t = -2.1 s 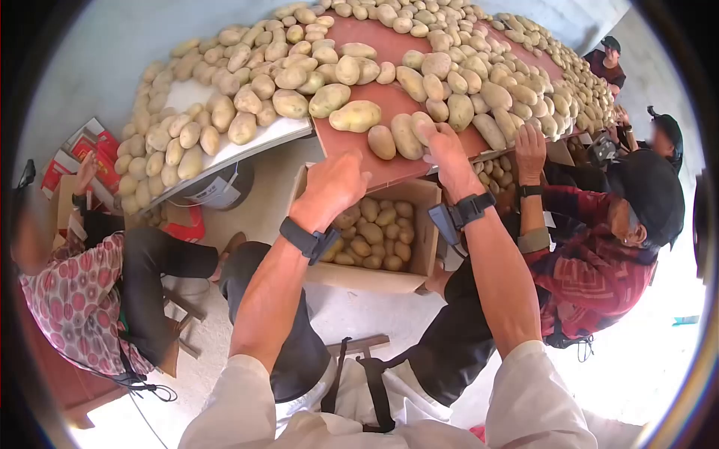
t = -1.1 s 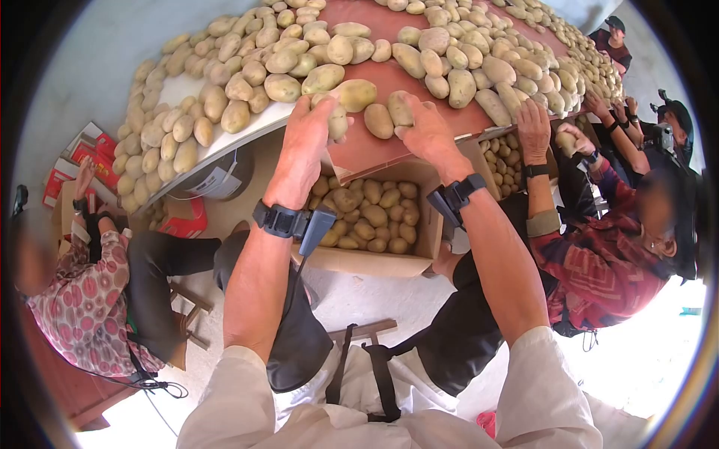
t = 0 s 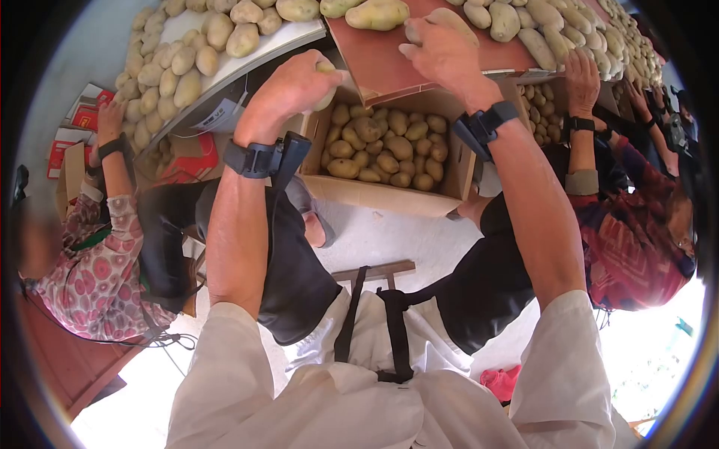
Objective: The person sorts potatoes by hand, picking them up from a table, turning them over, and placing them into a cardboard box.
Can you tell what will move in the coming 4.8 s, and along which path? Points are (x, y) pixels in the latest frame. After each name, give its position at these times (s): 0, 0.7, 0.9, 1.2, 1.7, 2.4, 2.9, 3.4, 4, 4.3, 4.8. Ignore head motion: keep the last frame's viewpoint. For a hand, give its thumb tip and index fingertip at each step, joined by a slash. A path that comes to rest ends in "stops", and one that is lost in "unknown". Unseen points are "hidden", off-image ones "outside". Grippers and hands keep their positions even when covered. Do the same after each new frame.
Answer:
small pinkish oval potato: (415, 33) (401, 49) (400, 59) (411, 115) (436, 123) hidden hidden hidden hidden hidden hidden
greenish-tan oval potato: (322, 83) (340, 80) (339, 77) hidden hidden hidden hidden hidden hidden hidden hidden
pale oblong potato: (452, 25) (452, 25) (452, 25) (452, 25) (452, 25) (445, 24) (426, 47) (433, 140) hidden hidden hidden
left hand: (344, 74)/(328, 72) (350, 91)/(339, 90) (349, 88)/(338, 87) (351, 86)/(337, 86) (351, 88)/(339, 87) (361, 87)/(348, 87) (365, 87)/(352, 88) (375, 87)/(359, 89) (368, 80)/(352, 81) (361, 77)/(347, 78) (367, 76)/(355, 77)
right hand: (409, 43)/(413, 26) (406, 57)/(401, 44) (400, 74)/(401, 53) (410, 125)/(402, 106) (449, 123)/(439, 106) (443, 44)/(456, 16) (432, 65)/(435, 33) (442, 143)/(441, 130) (414, 116)/(424, 116) (418, 140)/(419, 138) (411, 107)/(415, 117)

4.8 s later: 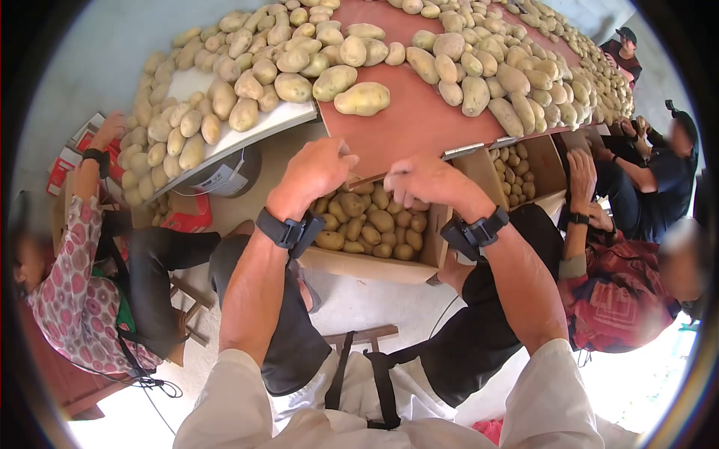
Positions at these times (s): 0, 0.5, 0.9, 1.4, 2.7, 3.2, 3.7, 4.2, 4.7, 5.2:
large yellow potato: (362, 99) (364, 98) (354, 105) (338, 136) hidden hidden hidden hidden hidden hidden
small tan potato: (451, 92) (451, 92) (451, 92) (451, 92) (451, 92) (436, 104) (423, 114) (381, 119) (371, 135) (326, 175)
tan oval potato: (446, 68) (446, 68) (446, 68) (446, 68) (446, 68) (446, 66) (443, 83) (389, 100) (390, 101) (381, 97)
left hand: (353, 159)/(342, 159) (346, 157)/(337, 156) (334, 152)/(325, 152) (312, 127)/(303, 118) (314, 136)/(303, 127) (335, 140)/(325, 132) (349, 140)/(338, 131) (389, 132)/(376, 109) (370, 151)/(373, 123) (326, 177)/(320, 159)
right hand: (390, 188)/(394, 197) (380, 107)/(388, 76) (360, 118)/(365, 87) (350, 151)/(344, 114) (405, 108)/(411, 84) (436, 81)/(451, 58) (437, 93)/(458, 82) (403, 127)/(400, 111) (404, 110)/(403, 86) (381, 115)/(387, 90)

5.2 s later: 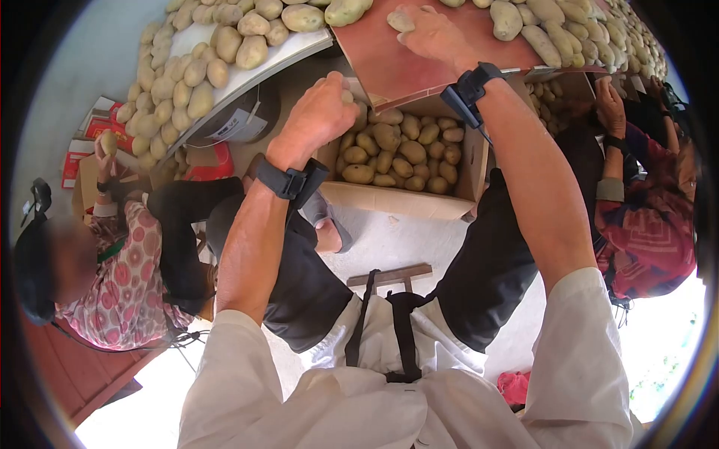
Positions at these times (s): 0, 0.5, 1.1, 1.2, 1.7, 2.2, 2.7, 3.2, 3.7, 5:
large yellow-green potato: (348, 8) (348, 8) (348, 8) (348, 8) (353, 7) (382, 8) (388, 5) (428, 28) (442, 51) (429, 165)
tan oval potato: (402, 20) (396, 50) hidden hidden hidden hidden hidden hidden hidden hidden
pale round potato: hidden hidden hidden hidden hidden hidden outside (368, 7) stops
left hand: (350, 104)/(341, 87) (344, 97)/(333, 87) (352, 86)/(342, 80) (355, 73)/(344, 66) (370, 19)/outside (400, 9)/outside (401, 14)/outside (441, 32)/(430, 6) (448, 72)/(445, 39) (427, 181)/(429, 150)
right hand: (405, 37)/(408, 13) (395, 56)/(395, 36) (441, 87)/(448, 83) (443, 73)/(447, 70) (472, 64)/(468, 63) (486, 63)/(484, 64) (490, 62)/(486, 65) (502, 67)/(497, 69) (503, 64)/(501, 70) (510, 61)/(504, 61)

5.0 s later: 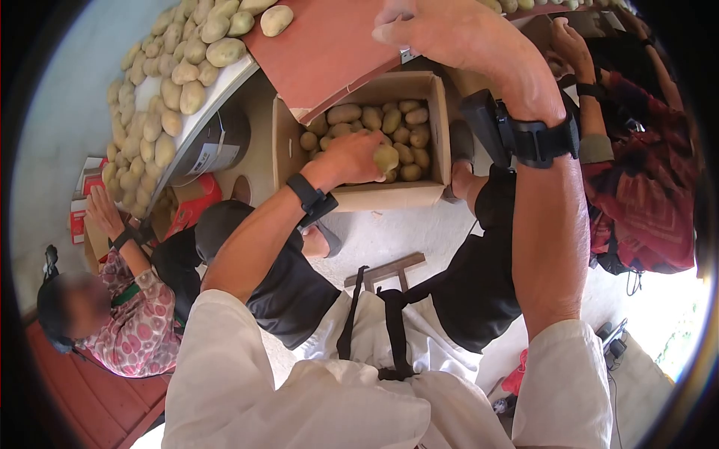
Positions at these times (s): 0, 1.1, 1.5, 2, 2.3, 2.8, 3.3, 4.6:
pale round potato: (276, 20) (276, 20) (274, 19) (332, 36) (348, 53) (353, 81) (368, 119) (399, 113)
left hand: (379, 177)/(378, 143) (310, 32)/(306, 22) (277, 15)/(261, 9) (345, 48)/(331, 19) (355, 72)/(351, 35) (351, 99)/(359, 63) (377, 136)/(381, 102) (384, 133)/(381, 107)
right hand: (392, 28)/(397, 30) (365, 33)/(374, 37) (340, 34)/(351, 34) (365, 24)/(372, 31) (368, 32)/(373, 26) (361, 35)/(369, 35) (389, 54)/(395, 50) (377, 42)/(381, 37)

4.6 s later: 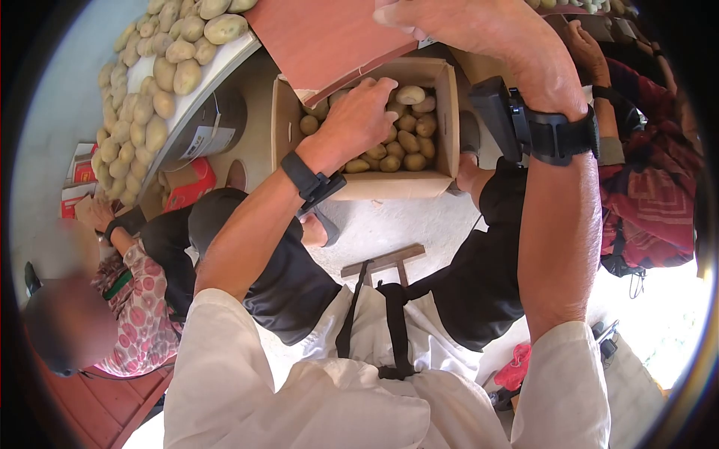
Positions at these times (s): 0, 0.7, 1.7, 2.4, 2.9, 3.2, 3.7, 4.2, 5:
long pale speckled potato: outside outside outside outside outside (309, 0) (322, 18) stops
small pale pinkish potato: outside outside outside hidden hidden hidden hidden (378, 36) (440, 85)
small yellowish potato: hidden hidden hidden hidden outside (321, 11) (337, 34) (331, 39) (373, 69)
left hand: (392, 115)/(391, 88) (365, 82)/(363, 66) (329, 18)/(330, 5) (330, 19)/(336, 4) (285, 20)/(294, 9) (250, 22)/(260, 12) (255, 40)/(261, 35) (324, 57)/(320, 27) (374, 86)/(361, 58)
right hand: (395, 11)/(398, 8) (378, 4)/outside outside outside (306, 11)/outside (316, 42)/outside (356, 49)/outside (387, 47)/(376, 23) (425, 92)/(425, 75)

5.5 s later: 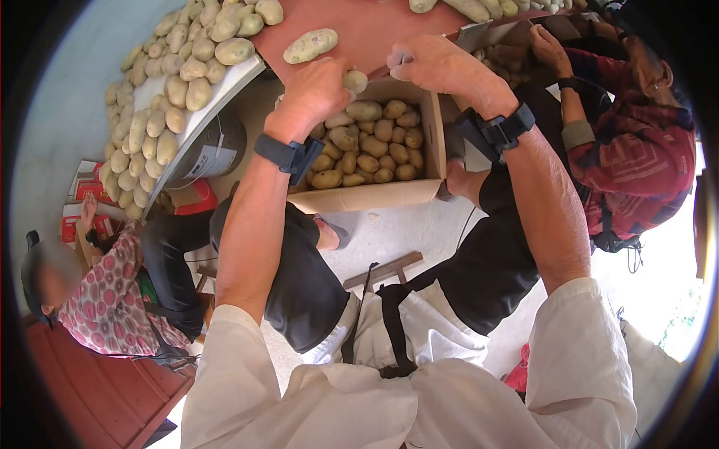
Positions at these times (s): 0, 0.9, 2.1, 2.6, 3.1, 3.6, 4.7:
long pale speckled potato: (310, 45) (313, 40) (358, 58) hidden hidden hidden hidden
small pale pinkish potato: (400, 61) (388, 97) hidden hidden hidden hidden hidden
long yellow-tan potato: outside outside outside outside outside outside (341, 47)
left hand: (347, 93)/(347, 72) (323, 55)/(322, 43) (353, 70)/(345, 45) (355, 74)/(356, 60) (352, 73)/(344, 71) (350, 75)/(340, 72) (292, 88)/(285, 88)
right hand: (399, 71)/(399, 63) (381, 84)/(387, 82) (369, 56)/(381, 63) (370, 48)/(378, 50) (378, 46)/(381, 46) (352, 7)/outside (343, 46)/(353, 39)

